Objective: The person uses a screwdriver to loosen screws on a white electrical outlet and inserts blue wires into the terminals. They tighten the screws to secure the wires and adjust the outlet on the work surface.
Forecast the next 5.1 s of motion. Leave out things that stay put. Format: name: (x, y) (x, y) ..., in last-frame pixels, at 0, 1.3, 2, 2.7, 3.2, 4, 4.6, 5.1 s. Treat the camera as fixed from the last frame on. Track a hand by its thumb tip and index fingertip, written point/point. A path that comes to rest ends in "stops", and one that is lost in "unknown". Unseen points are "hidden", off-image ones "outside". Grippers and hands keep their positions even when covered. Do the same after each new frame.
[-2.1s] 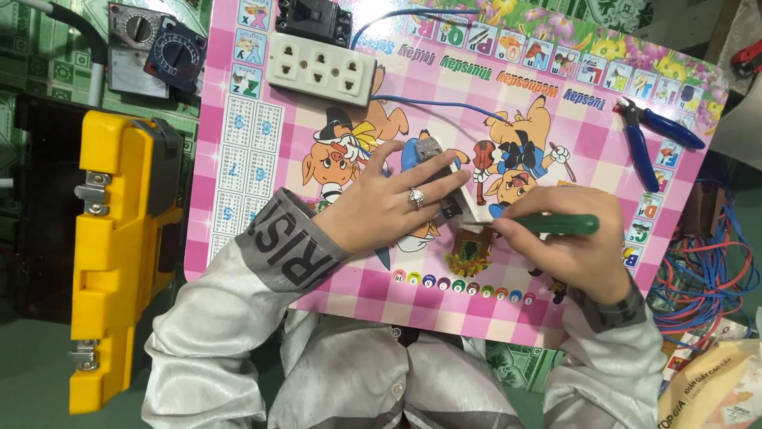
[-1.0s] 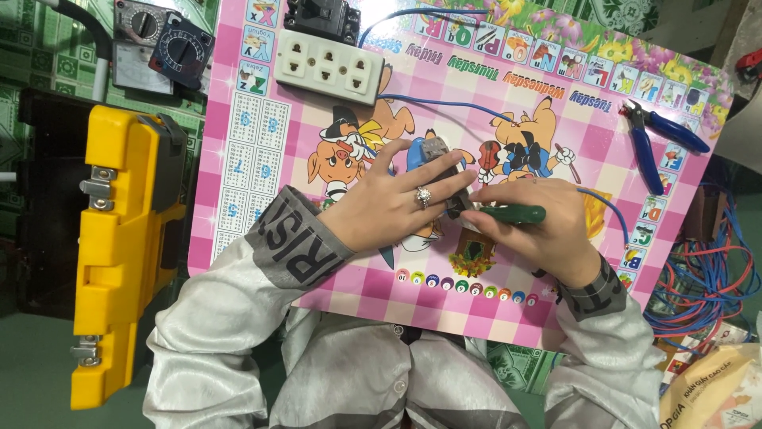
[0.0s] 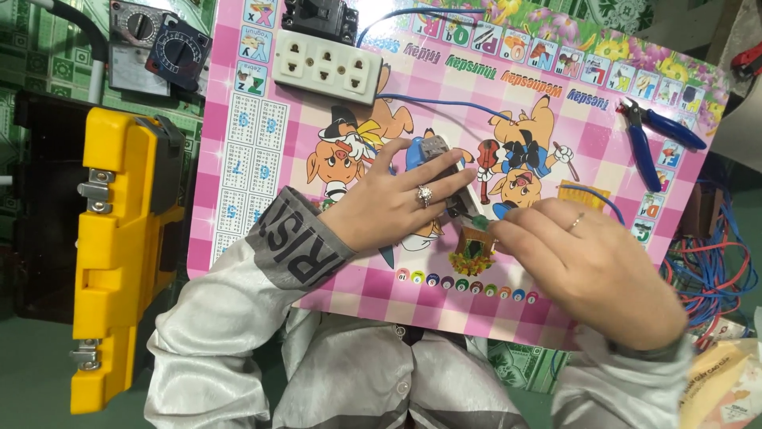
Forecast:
green-handled screwdriver: (480, 222) (484, 225) hidden hidden (494, 220) (530, 210) (544, 219) (532, 206)
left hand: (447, 203)/(438, 203) (445, 201)/(434, 204) (447, 201)/(436, 203) (445, 196)/(443, 197) (444, 199)/(444, 197) (444, 198)/(452, 195) stops
right hand: (510, 238)/(499, 225) (503, 235)/(523, 236) (465, 223)/(530, 239) (544, 215)/(530, 228) (498, 236)/(514, 235) (527, 234)/(512, 212) (526, 225)/(519, 217) (521, 202)/(514, 206)

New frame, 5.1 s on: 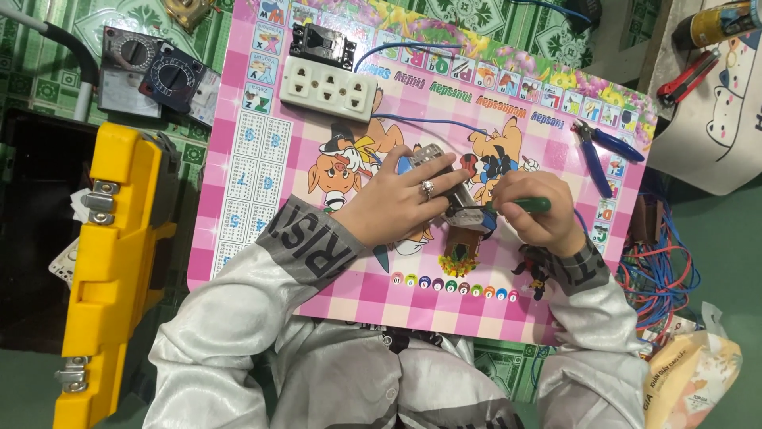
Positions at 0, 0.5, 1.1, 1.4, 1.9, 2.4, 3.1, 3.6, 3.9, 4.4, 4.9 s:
white electrical outlet: (450, 186) (449, 185) (448, 186) (449, 186) (440, 186) (407, 228) (405, 222) (398, 217) (397, 217) (409, 221) (408, 226)
green-handled screwdriver: (512, 205) (513, 206) (503, 219) (503, 221) (564, 223) (509, 239) (521, 245) (451, 265) (457, 254) (444, 256) (459, 244)
short blue wire: hidden hidden hidden hidden hidden hidden hidden (377, 195) (373, 209) (387, 238) (369, 230)
left hand: (446, 206)/(441, 205) (447, 205)/(440, 204) (447, 206)/(440, 204) (444, 208)/(441, 205) (442, 203)/(434, 200) (427, 231)/(413, 216) (401, 199)/(394, 200) (361, 151)/(333, 129) (357, 239)/(323, 224) (410, 252)/(414, 220) (394, 267)/(426, 212)
right hand: (503, 201)/(497, 207) (503, 203)/(494, 209) (505, 203)/(496, 211) (504, 204)/(496, 213) (592, 211)/(562, 219) (502, 216)/(502, 235) (499, 229)/(500, 251) (431, 253)/(452, 257) (423, 263)/(455, 247) (417, 247)/(442, 249) (430, 251)/(454, 239)

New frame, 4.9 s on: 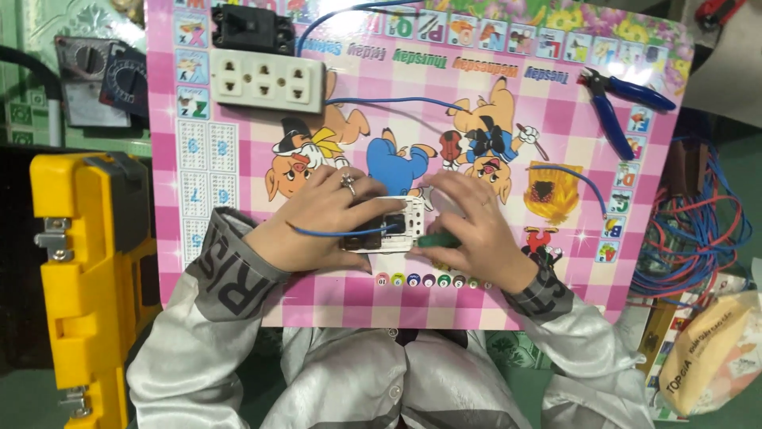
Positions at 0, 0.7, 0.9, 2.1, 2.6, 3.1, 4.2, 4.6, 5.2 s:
white electrical outlet: (381, 224) (371, 229) (370, 230) (373, 230) (365, 229) (367, 208) (375, 209) (373, 210) (386, 234)
green-handled screwdriver: (438, 241) (438, 200) stops
short blue wire: (577, 175) (554, 190) (539, 226) (431, 174) (379, 201) (368, 177) (370, 167) (372, 165) hidden
short blue wire: (337, 234) (329, 250) (328, 249) (328, 250) (332, 247) (357, 226) (363, 216) (368, 211) (348, 228)
left hand: (371, 270)/(398, 207) (355, 292)/(376, 189) (356, 300)/(375, 195) (371, 272)/(382, 197) (367, 264)/(385, 196) (350, 211)/(346, 162) (391, 240)/(397, 226) (389, 237)/(385, 234) (390, 247)/(382, 237)
right hand: (408, 250)/(436, 232) (554, 170)/(561, 166) (553, 194)/(557, 191) (411, 224)/(412, 231) (387, 236)/(397, 232) (388, 242)/(384, 231) (468, 178)/(451, 201) (460, 135)/(441, 142) (322, 149)/(318, 156)

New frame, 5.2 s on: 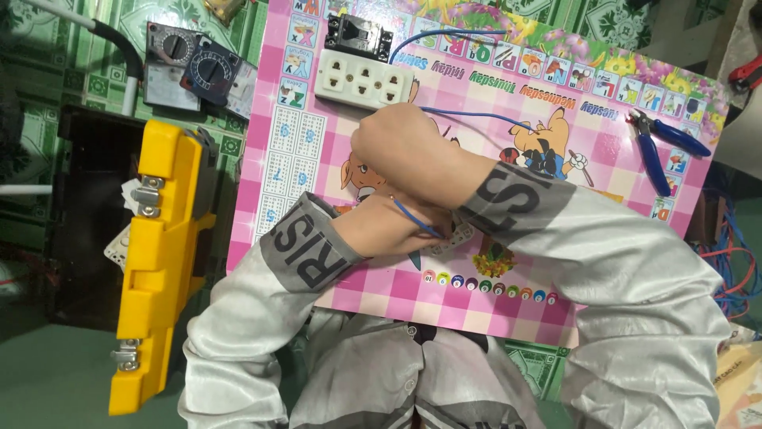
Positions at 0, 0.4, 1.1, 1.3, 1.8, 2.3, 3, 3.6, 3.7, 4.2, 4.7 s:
white electrical outlet: (446, 229) (446, 227) (441, 207) (446, 211) (443, 206) (441, 205) (438, 207) (436, 204) (436, 206) (435, 208) (437, 200)
short blue wire: hidden hidden (440, 169) (433, 175) (441, 168) (429, 149) (424, 166) (419, 165) (417, 163) (421, 164) (409, 162)
short blue wire: (412, 219) (408, 228) (403, 217) (404, 213) (408, 201) (402, 173) (397, 211) (393, 238) (393, 238) (393, 248) (406, 242)
left hand: (450, 240)/(442, 232) (448, 245)/(440, 238) (451, 232)/(445, 227) (451, 236)/(444, 230) (451, 225)/(439, 224) (440, 218)/(432, 215) (449, 222)/(437, 221) (447, 228)/(433, 228) (445, 226)/(432, 228) (421, 235)/(457, 220) (445, 215)/(457, 207)
right hand: (391, 147)/(388, 153) (388, 138)/(388, 142) (472, 240)/(473, 233) (459, 247)/(463, 242) (454, 239)/(459, 235) (480, 239)/(486, 231) (458, 223)/(458, 222) (457, 224)/(455, 224) (455, 223)/(456, 223) (456, 216)/(456, 213) (461, 211)/(463, 209)

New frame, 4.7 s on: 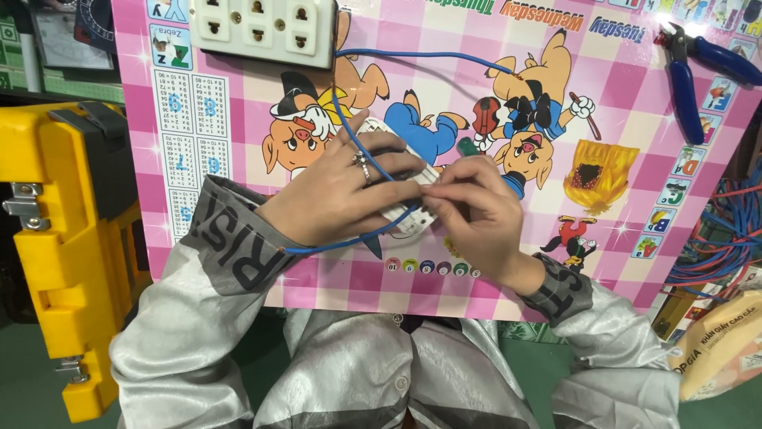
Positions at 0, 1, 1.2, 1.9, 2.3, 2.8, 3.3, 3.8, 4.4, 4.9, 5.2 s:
white electrical outlet: (393, 182) (434, 233) (429, 237) (398, 177) (395, 178) (394, 175) (405, 178) (402, 180) (404, 223) stops
short blue wire: (350, 133) (373, 149) (385, 153) (372, 146) (375, 144) (381, 133) (412, 127) (418, 129) (422, 151) stops
short blue wire: (355, 240) (356, 233) (353, 225) (356, 250) (357, 243) (366, 232) (411, 156) (415, 143) (404, 168) (408, 174) (409, 173)
left hand: (404, 201)/(418, 190) (413, 275)/(435, 211) (408, 288)/(443, 211) (404, 215)/(425, 207) (387, 236)/(367, 200) (430, 251)/(434, 217) (412, 237)/(443, 198) (416, 252)/(434, 199) (399, 277)/(426, 216) stops
right hand: (427, 191)/(428, 189) (477, 207)/(478, 186) (474, 223)/(475, 205) (519, 132)/(519, 131) (524, 145)/(518, 138) (528, 136)/(528, 141) (528, 138)/(534, 131) (534, 130)/(539, 132) (468, 258)/(459, 258) (431, 247)/(423, 244) (430, 246)/(426, 241)

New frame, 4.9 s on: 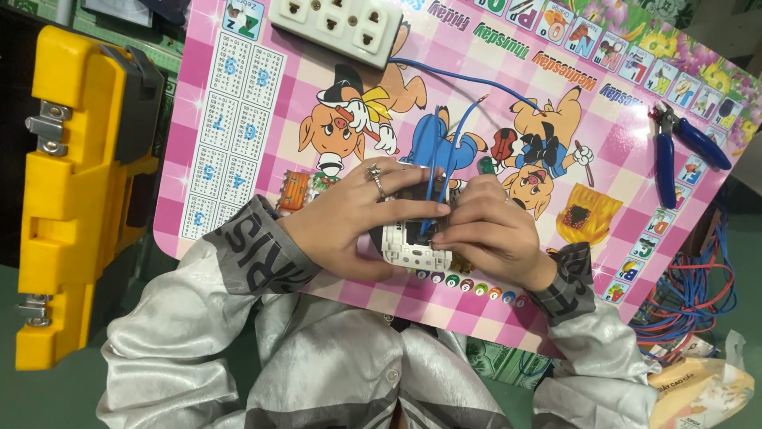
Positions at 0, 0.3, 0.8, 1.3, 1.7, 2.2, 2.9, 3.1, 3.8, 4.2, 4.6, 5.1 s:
white electrical outlet: (418, 220) (420, 220) (421, 217) (423, 215) (423, 219) (424, 221) (422, 222) (422, 222) (423, 221) (420, 229) (395, 244) (392, 240)
short blue wire: (452, 155) (452, 154) (451, 152) (453, 150) (454, 154) (455, 153) (454, 159) (455, 159) (454, 159) (458, 166) (450, 184) (455, 189)
short blue wire: (432, 173) (433, 172) (435, 170) (436, 169) (438, 172) (441, 173) (439, 174) (438, 174) (438, 176) (442, 184) (431, 208) (432, 221)
left hand: (403, 268)/(443, 211) (407, 270)/(443, 212) (408, 270)/(446, 211) (411, 271)/(446, 212) (415, 277)/(450, 213) (417, 277)/(450, 215) (412, 276)/(449, 211) (411, 275)/(449, 211) (413, 277)/(449, 210) (413, 280)/(451, 212) (389, 260)/(443, 217) (394, 257)/(447, 218)
right hand: (442, 242)/(434, 237) (441, 240)/(438, 235) (433, 242)/(440, 227) (438, 243)/(438, 231) (434, 246)/(438, 232) (439, 246)/(439, 236) (448, 249)/(440, 232) (442, 244)/(439, 232) (444, 245)/(444, 236) (452, 250)/(443, 242) (420, 254)/(411, 254) (437, 252)/(438, 251)

